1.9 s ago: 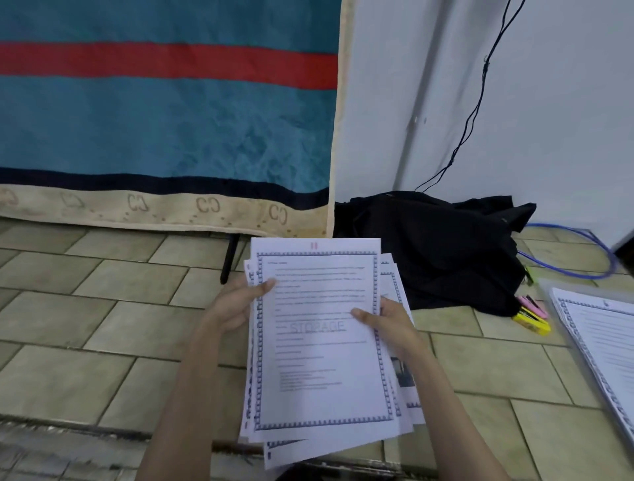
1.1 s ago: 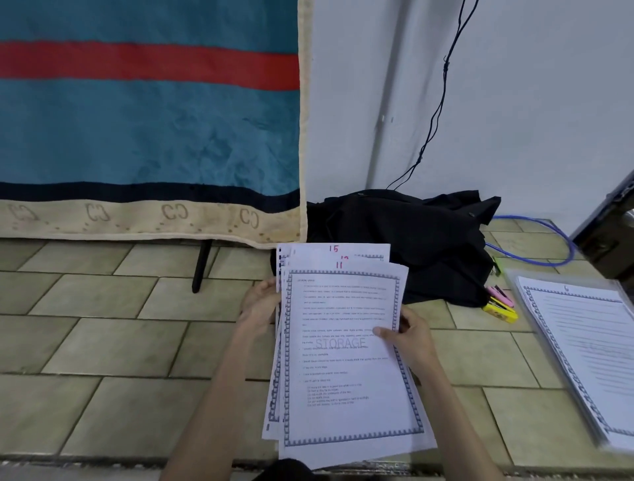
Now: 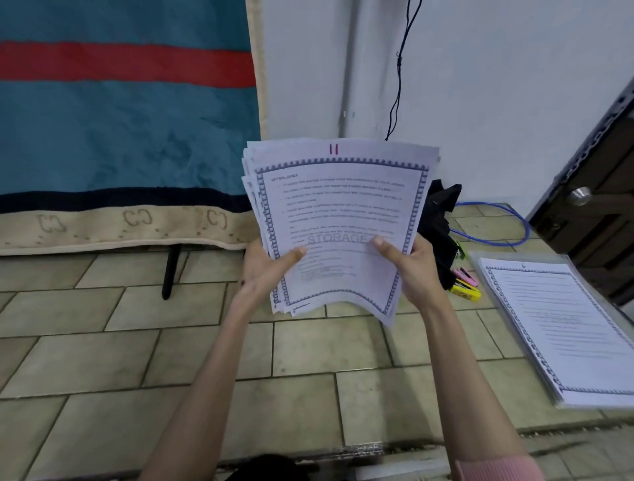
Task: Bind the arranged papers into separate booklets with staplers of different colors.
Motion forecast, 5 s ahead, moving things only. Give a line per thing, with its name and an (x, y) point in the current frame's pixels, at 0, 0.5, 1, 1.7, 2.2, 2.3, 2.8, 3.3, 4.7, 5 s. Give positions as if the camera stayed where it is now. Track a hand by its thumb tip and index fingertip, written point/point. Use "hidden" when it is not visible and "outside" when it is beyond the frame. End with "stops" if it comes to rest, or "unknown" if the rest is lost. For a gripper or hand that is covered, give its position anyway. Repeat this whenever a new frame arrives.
paper stack marked 11: (339, 230) (336, 254) (333, 251) (339, 284) (383, 308) (383, 310) (375, 320) (375, 327) (366, 316) (371, 315)
left hand: (305, 249)/(296, 234) (307, 270)/(297, 257) (308, 282)/(298, 273) (308, 250)/(309, 246) (363, 267)/(360, 260) (363, 266)/(359, 261) (332, 240)/(332, 222) (313, 226)/(320, 241) (344, 270)/(349, 265) (360, 269)/(356, 266)
right hand: (373, 242)/(375, 226) (354, 286)/(364, 258) (350, 288)/(358, 271) (367, 308)/(372, 285) (417, 299)/(411, 297) (414, 297)/(411, 292) (398, 305)/(397, 296) (398, 293)/(391, 290) (462, 257)/(453, 259) (456, 276)/(456, 272)

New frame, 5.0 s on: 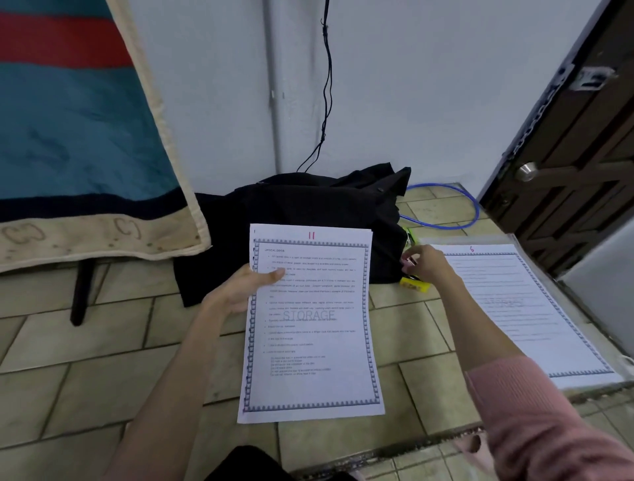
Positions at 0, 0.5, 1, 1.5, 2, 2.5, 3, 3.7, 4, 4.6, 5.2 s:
paper stack marked 11: (310, 322) (312, 323) (317, 330) (318, 335) (322, 332) (324, 338) (324, 343) (321, 346) (323, 344) stops
pink stapler: (408, 264) (412, 254) (314, 218) (293, 229) (286, 233) (288, 240) (303, 235) (292, 233) (294, 238) (289, 240) (285, 241)
left hand: (292, 275)/(295, 268) (291, 277)/(297, 268) (297, 279)/(304, 269) (301, 281)/(308, 271) (300, 281)/(306, 270) (300, 285)/(306, 276) (302, 290)/(305, 280) stops
right hand: (403, 267)/(404, 262) (408, 254)/(411, 263) (305, 232)/(299, 210) (278, 241)/(275, 232) (276, 243)/(271, 237) (280, 246)/(273, 239) (294, 240)/(287, 230) (282, 244)/(275, 231) (282, 251)/(275, 243) (276, 251)/(273, 247) (275, 254)/(269, 247)

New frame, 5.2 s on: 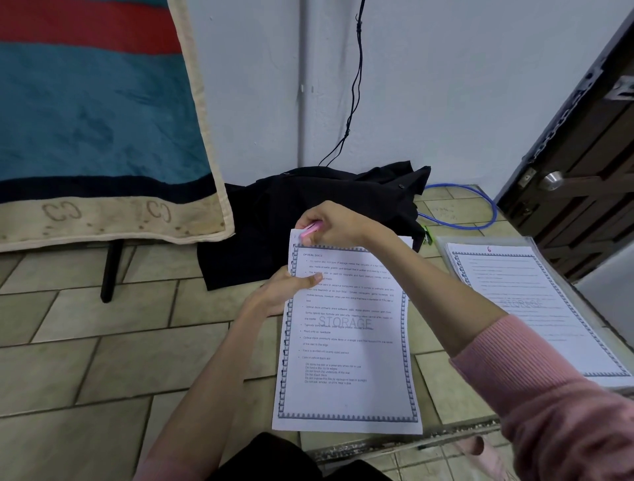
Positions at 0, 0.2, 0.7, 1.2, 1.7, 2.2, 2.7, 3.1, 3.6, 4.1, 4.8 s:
pink stapler: (311, 230) (321, 217) (382, 245) (430, 267) stops
green stapler: (428, 237) (428, 237) (428, 237) (429, 230) (435, 218) (441, 205) (334, 204) (293, 219) (304, 218) (295, 228) (297, 229)
left hand: (322, 278)/(329, 271) (322, 280)/(328, 272) (326, 279)/(333, 271) (328, 279)/(329, 271) (320, 277)/(323, 271) stops
right hand: (301, 242)/(296, 235) (310, 227)/(305, 211) (427, 254)/(430, 255) (440, 236)/(433, 224) (428, 237)/(427, 233) (432, 210)/(437, 206) (322, 204)/(326, 190) (285, 237)/(290, 212) (300, 231)/(291, 219) (289, 242)/(285, 236) (291, 241)/(288, 237)

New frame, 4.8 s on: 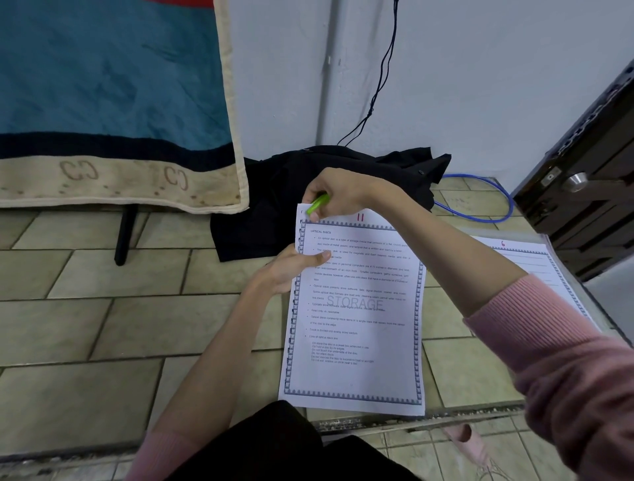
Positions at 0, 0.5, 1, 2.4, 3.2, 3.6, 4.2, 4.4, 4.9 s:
green stapler: (318, 204) (316, 207) (322, 204) (436, 242) (442, 245) stops
yellow stapler: (435, 269) (435, 269) (435, 269) (435, 269) (431, 267) (444, 214) (348, 204) (343, 207) (338, 206)
left hand: (330, 256)/(336, 248) (330, 257)/(335, 250) (332, 258)/(337, 250) (333, 259)/(339, 251) (334, 261)/(343, 253) (336, 262)/(345, 255) (343, 262)/(350, 253) stops
right hand: (309, 218)/(306, 213) (311, 220)/(307, 216) (312, 215)/(307, 213) (421, 275)/(422, 264) (438, 271)/(433, 257) (439, 216)/(446, 202) (337, 218)/(332, 206) (330, 221)/(327, 213) (329, 218)/(325, 213)

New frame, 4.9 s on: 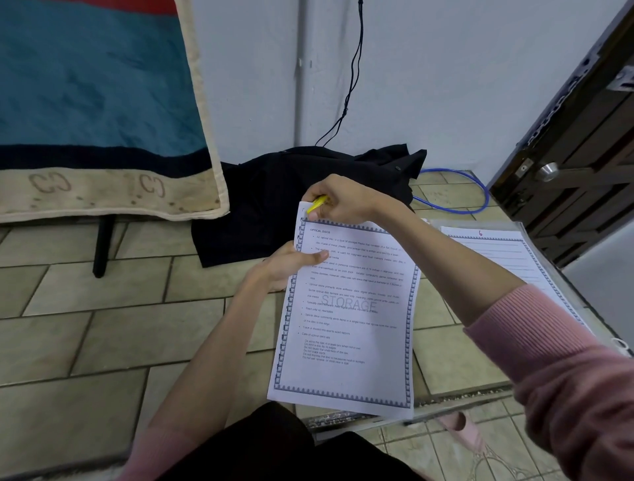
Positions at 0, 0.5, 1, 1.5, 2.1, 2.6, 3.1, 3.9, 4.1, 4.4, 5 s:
paper stack marked 11: (348, 308) (346, 308) (347, 311) (345, 314) (347, 319) (336, 312) (349, 288) (519, 305) (501, 299) (505, 301) (459, 287)
paper stack marked 6: (517, 273) (517, 273) (517, 273) (517, 273) (517, 273) (517, 273) (517, 273) (517, 273) (557, 282) (599, 293) (467, 271)
yellow stapler: (317, 204) (316, 208) (325, 205) (325, 207) (323, 213) (427, 243) (418, 262) stops
left hand: (327, 257)/(332, 249) (327, 258)/(333, 251) (327, 260)/(331, 251) (329, 261)/(333, 253) (329, 265)/(335, 257) (318, 262)/(324, 256) (324, 239)/(330, 234) (466, 275)/(465, 272) (462, 275)/(449, 261) (459, 262)/(446, 257) (409, 253)/(405, 245)
right hand: (308, 216)/(304, 212) (306, 220)/(302, 216) (315, 224)/(311, 206) (313, 221)/(311, 217) (314, 227)/(310, 221) (410, 243)/(428, 239) (431, 239)/(402, 247) (551, 287)/(560, 280) (526, 290)/(548, 287) (527, 292)/(538, 297) (484, 278)/(470, 274)

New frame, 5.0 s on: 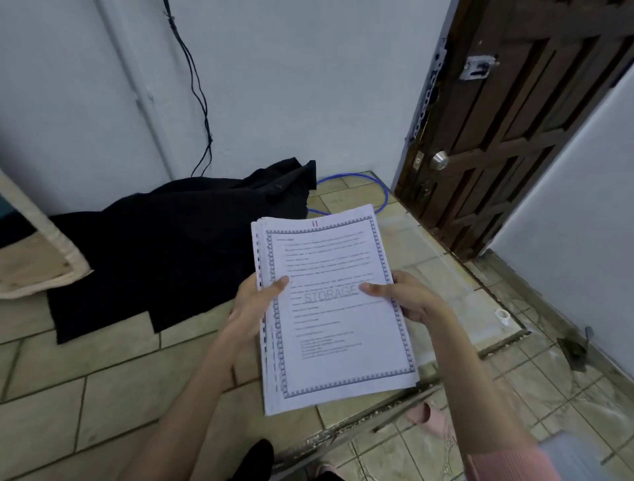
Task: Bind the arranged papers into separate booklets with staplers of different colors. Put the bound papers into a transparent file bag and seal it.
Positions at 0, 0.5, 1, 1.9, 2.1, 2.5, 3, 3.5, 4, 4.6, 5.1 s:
paper stack marked 11: (335, 305) (215, 369) stops
transparent file bag with giraffe print: (436, 278) (436, 278) (436, 278) (405, 294) (396, 286) (257, 284) outside outside outside outside outside
left hand: (286, 278)/(286, 269) (165, 336)/(160, 330) (198, 342)/(186, 312) (365, 288)/(361, 283) (357, 273)/(350, 267) (191, 291)/(195, 282) outside (97, 347)/(89, 367) (88, 366)/(91, 372) (101, 338)/(98, 357) (92, 362)/(105, 358)
right hand: (359, 290)/(357, 285) (242, 323)/(251, 307) (239, 330)/(248, 303) (419, 309)/(408, 297) (452, 285)/(458, 285) (328, 269)/(331, 276) (128, 378)/(126, 385) (135, 337)/(105, 369) (145, 329)/(114, 367) (102, 378)/(107, 372) (214, 321)/(231, 308)

